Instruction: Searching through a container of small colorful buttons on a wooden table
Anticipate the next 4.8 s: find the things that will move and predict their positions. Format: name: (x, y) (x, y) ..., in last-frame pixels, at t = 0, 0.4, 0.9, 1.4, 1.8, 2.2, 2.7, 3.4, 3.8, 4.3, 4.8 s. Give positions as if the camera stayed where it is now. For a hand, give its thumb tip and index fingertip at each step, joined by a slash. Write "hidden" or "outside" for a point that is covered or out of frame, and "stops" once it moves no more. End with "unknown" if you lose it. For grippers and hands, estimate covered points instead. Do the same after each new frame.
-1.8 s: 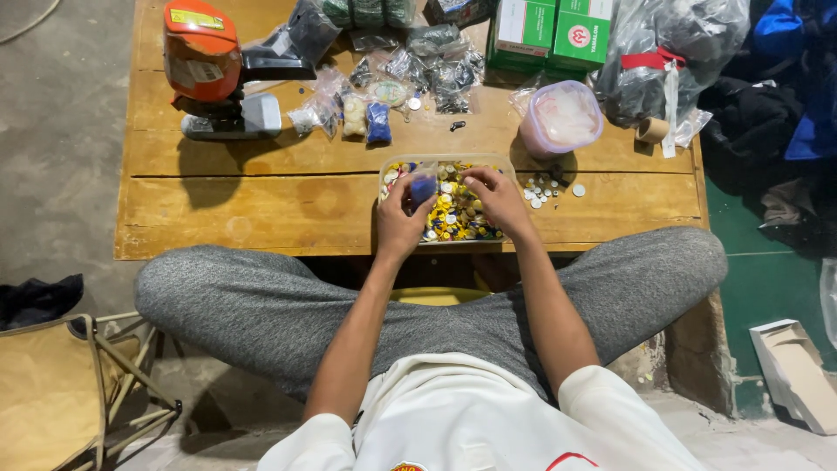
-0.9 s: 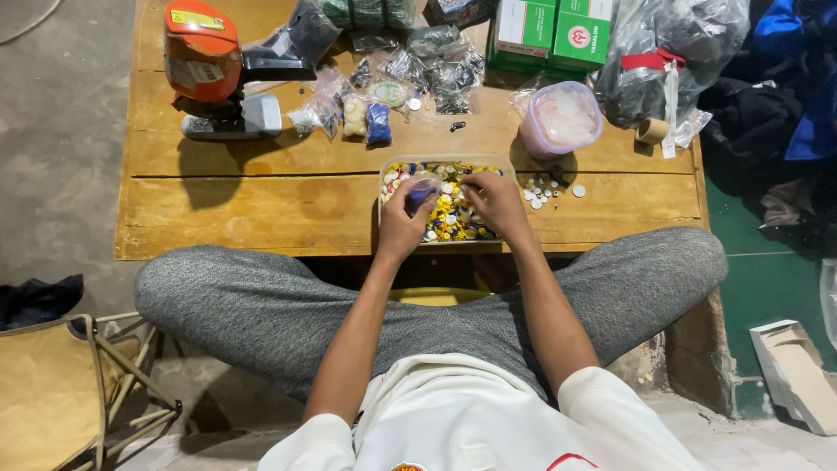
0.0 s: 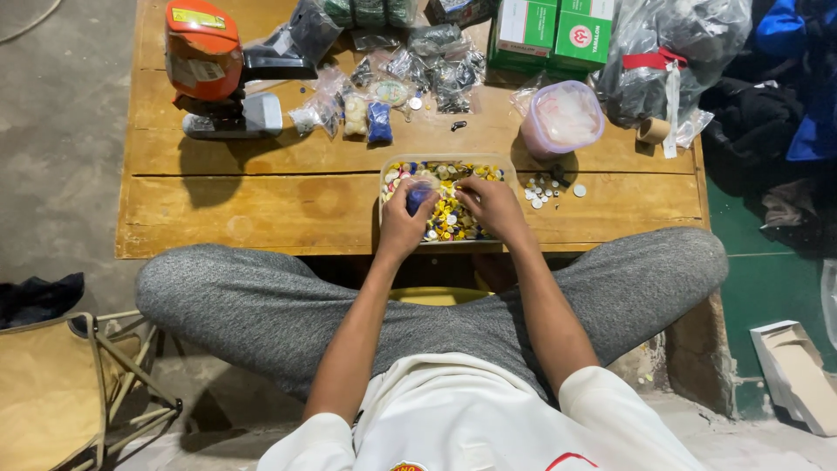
small clear bag of blue buttons: (420, 195) (416, 193) (416, 196) (413, 195) (412, 192) (411, 194) (414, 194) (435, 207) (426, 196) (426, 185) (423, 188)
left hand: (442, 196)/(430, 184) (435, 192)/(429, 187) (436, 195)/(429, 193) (424, 186)/(426, 189) (425, 188)/(426, 194) (424, 188)/(426, 192) (425, 188)/(428, 185) (455, 213)/(450, 195) (443, 206)/(432, 179) (441, 192)/(426, 170) (436, 195)/(429, 181)
right hand: (460, 195)/(455, 185) (441, 214)/(435, 193) (466, 189)/(453, 179) (475, 192)/(457, 172) (473, 201)/(457, 172) (474, 197)/(454, 174) (478, 195)/(465, 170) (451, 200)/(442, 192) (467, 186)/(462, 173) (458, 219)/(444, 191) (461, 193)/(452, 181)

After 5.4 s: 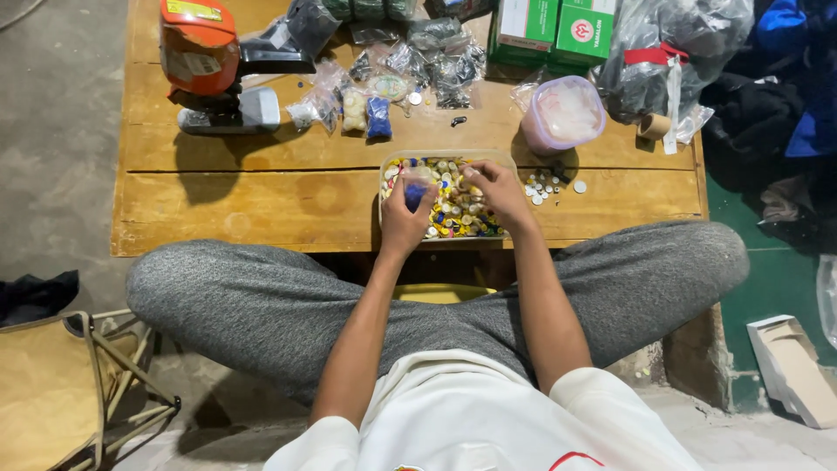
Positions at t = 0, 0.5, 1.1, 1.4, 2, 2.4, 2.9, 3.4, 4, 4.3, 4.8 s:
small clear bag of blue buttons: (417, 190) (416, 190) (417, 193) (422, 195) (426, 197) (426, 197) (426, 198) (430, 199) (436, 203) (437, 202) (432, 189)
left hand: (439, 189)/(426, 187) (439, 187)/(426, 182) (441, 189)/(431, 185) (447, 192)/(434, 186) (447, 193)/(435, 187) (448, 194)/(435, 187) (449, 194)/(435, 186) (454, 198)/(439, 188) (448, 211)/(436, 204) (459, 207)/(441, 203) (453, 200)/(431, 175)
right hand: (463, 177)/(459, 169) (474, 190)/(466, 164) (457, 197)/(458, 165) (457, 197)/(454, 181) (456, 185)/(453, 173) (460, 187)/(457, 177) (461, 193)/(453, 182) (468, 173)/(466, 159) (447, 185)/(435, 164) (455, 182)/(445, 159) (457, 208)/(439, 189)

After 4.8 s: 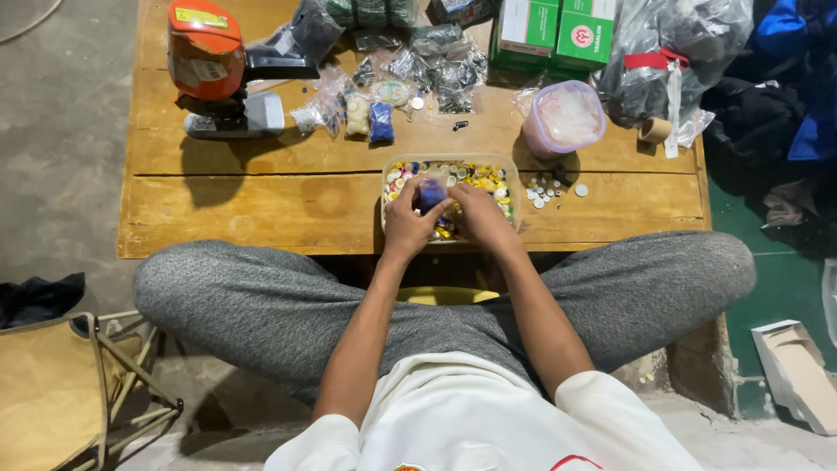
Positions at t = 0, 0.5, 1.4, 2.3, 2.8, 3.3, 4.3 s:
left hand: (452, 202)/(431, 178) (447, 200)/(431, 181) (448, 195)/(439, 195) (446, 192)/(434, 200) (446, 194)/(434, 189) (445, 192)/(435, 192) (443, 197)/(422, 174)
right hand: (457, 211)/(440, 192) (463, 198)/(457, 183) (457, 196)/(459, 183) (465, 196)/(463, 179) (461, 202)/(452, 186) (452, 182)/(455, 182) (478, 167)/(466, 165)

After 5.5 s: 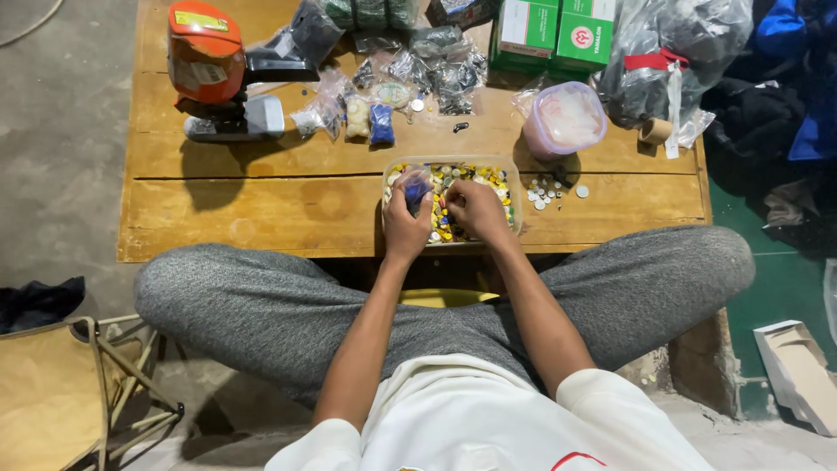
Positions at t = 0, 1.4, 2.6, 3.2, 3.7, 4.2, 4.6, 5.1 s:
small clear bag of blue buttons: (416, 190) (426, 192) (425, 193) (433, 203) stops
left hand: (428, 192)/(417, 171) (438, 209)/(429, 184) (434, 201)/(434, 186) (456, 205)/(444, 191) (454, 202)/(444, 188) (451, 205)/(443, 185) stops
right hand: (448, 206)/(447, 198) (443, 224)/(441, 198) (460, 198)/(452, 189) (449, 191)/(449, 180) (465, 197)/(458, 186) (460, 198)/(457, 187) (455, 198)/(462, 200) (459, 202)/(471, 204)

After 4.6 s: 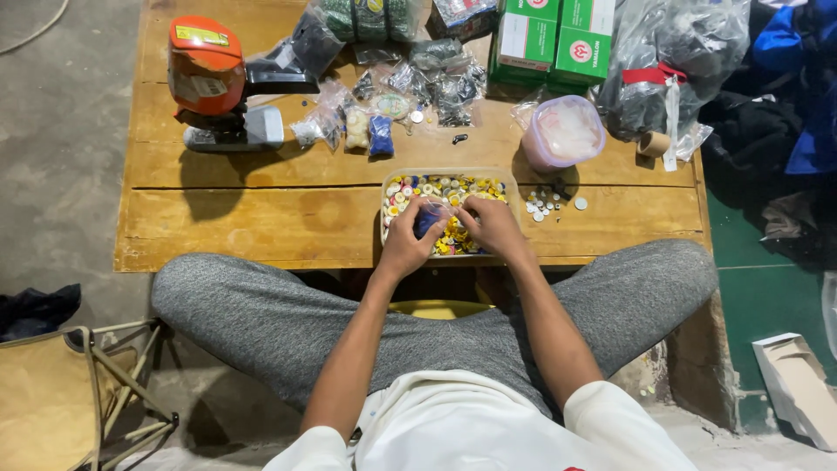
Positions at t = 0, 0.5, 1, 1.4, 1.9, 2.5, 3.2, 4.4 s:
right hand: (454, 212)/(461, 214) (459, 216)/(471, 218) (459, 213)/(460, 203) (451, 221)/(448, 210) (459, 211)/(458, 199) (467, 202)/(460, 193) (467, 203)/(459, 193) (451, 228)/(451, 200)

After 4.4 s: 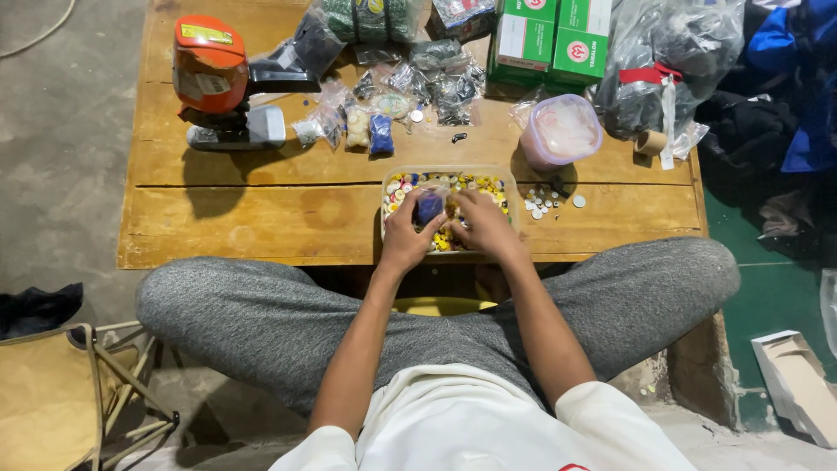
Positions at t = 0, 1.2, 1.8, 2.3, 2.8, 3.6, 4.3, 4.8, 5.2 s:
small clear bag of blue buttons: (429, 203) (421, 204) (425, 213) (428, 215) (420, 207) (402, 197) (383, 198) stops
left hand: (445, 221)/(431, 192) (437, 214)/(428, 202) (444, 216)/(432, 214) (447, 217)/(435, 210) (439, 206)/(430, 202) (422, 202)/(408, 189) (400, 194)/(383, 185) stops
right hand: (451, 223)/(450, 195) (467, 202)/(464, 195) (460, 191)/(460, 183) (465, 196)/(468, 181) (473, 182)/(462, 179) (461, 193)/(453, 179) (418, 211)/(403, 185) (449, 216)/(448, 203) (465, 200)/(453, 188)

